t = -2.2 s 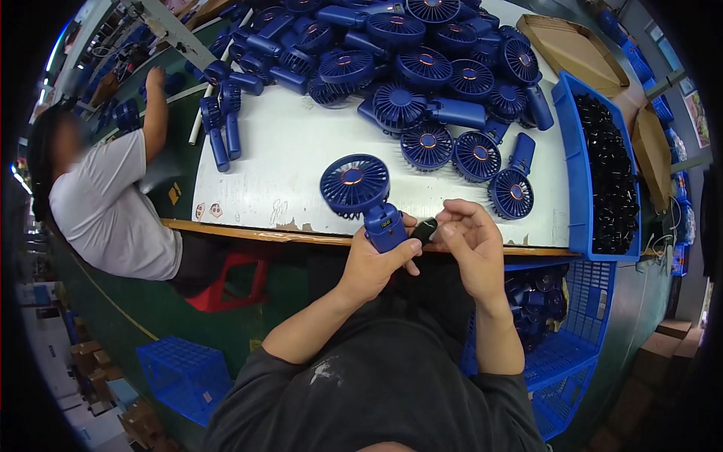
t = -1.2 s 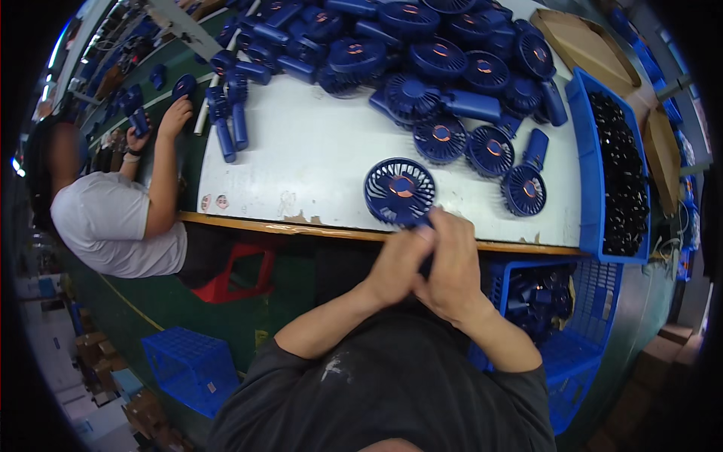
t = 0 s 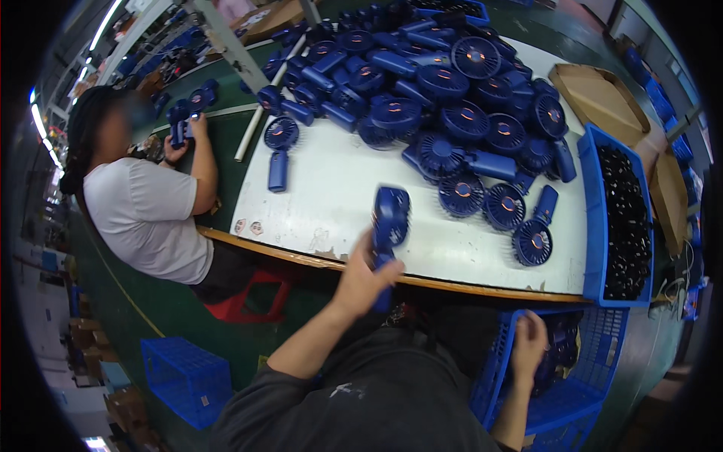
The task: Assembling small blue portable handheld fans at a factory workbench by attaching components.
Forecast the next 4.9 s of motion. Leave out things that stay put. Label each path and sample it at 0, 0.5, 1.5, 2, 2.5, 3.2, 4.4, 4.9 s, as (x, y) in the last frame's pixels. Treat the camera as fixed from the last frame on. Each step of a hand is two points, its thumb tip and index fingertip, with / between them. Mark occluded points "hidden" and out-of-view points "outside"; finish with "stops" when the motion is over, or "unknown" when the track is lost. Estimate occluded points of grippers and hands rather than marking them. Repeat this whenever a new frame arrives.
blue handheld fan: (387, 237) (422, 275) (412, 254) (437, 277) (475, 278) (285, 156) hidden hidden
blue handheld fan: hidden hidden hidden hidden hidden hidden (286, 194) (369, 245)
left hand: (397, 263)/(383, 232) (407, 244)/(453, 265) (432, 281)/(431, 262) (441, 311)/(453, 310) (470, 313)/(470, 261) (289, 174)/(279, 164) (290, 210)/(290, 208) (369, 276)/(366, 253)
right hand: (518, 325)/(524, 314) (410, 318)/(426, 297) (449, 299)/(455, 280) (451, 295)/(450, 274) (437, 312)/(460, 279) (530, 377)/(540, 372) (541, 378)/(559, 381) (554, 388)/(546, 369)

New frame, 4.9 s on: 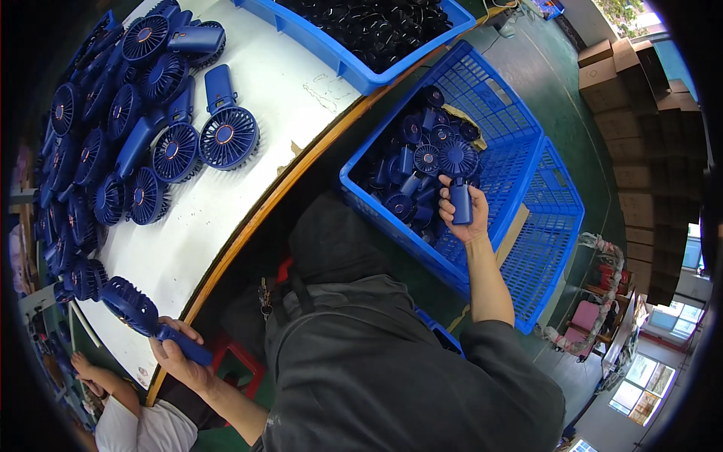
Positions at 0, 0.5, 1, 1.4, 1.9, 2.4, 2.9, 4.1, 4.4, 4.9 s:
blue handheld fan: (149, 319) (161, 308) (170, 300) (170, 299) (166, 296) (170, 298) (171, 297) (209, 293) (187, 283) (164, 310)
blue handheld fan: (459, 175) (464, 165) (410, 168) (400, 175) (388, 187) (355, 227) (393, 177) hidden hidden hidden
left hand: (166, 342)/(164, 317) (180, 333)/(174, 306) (187, 328)/(184, 300) (189, 326)/(186, 299) (183, 318)/(182, 302) (185, 318)/(184, 304) (189, 318)/(185, 298) (173, 302)/(172, 273) (182, 319)/(212, 255) (225, 334)/(211, 319)
right hand: (472, 185)/(444, 178) (486, 188)/(441, 173) (419, 209)/(438, 164) (418, 216)/(434, 169) (412, 229)/(419, 182) (396, 257)/(383, 207) (414, 209)/(418, 172) (250, 325)/(247, 303) (236, 330)/(233, 298) outside

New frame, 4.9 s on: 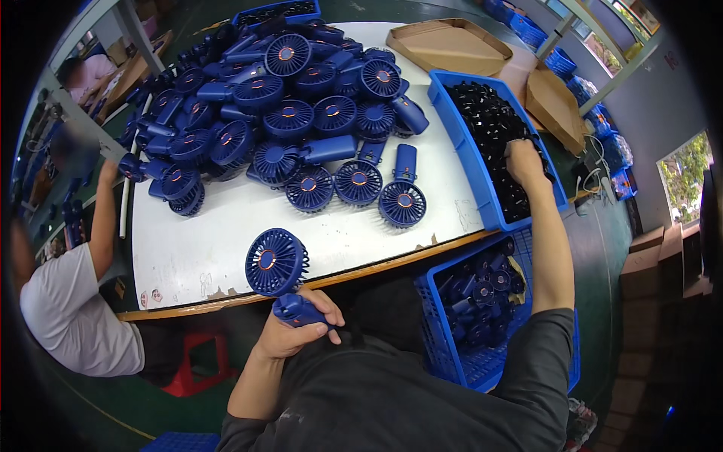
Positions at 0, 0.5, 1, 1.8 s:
blue handheld fan: (282, 277) (286, 253) (302, 266) hidden
small black cover piece: hidden (343, 266) (305, 274) hidden
left hand: (326, 327)/(326, 310) (341, 280)/(332, 266) (331, 298)/(341, 287) (178, 192)/(149, 194)
right hand: (514, 156)/(511, 153) (365, 260)/(352, 244) (324, 284)/(309, 263) (474, 291)/(485, 282)

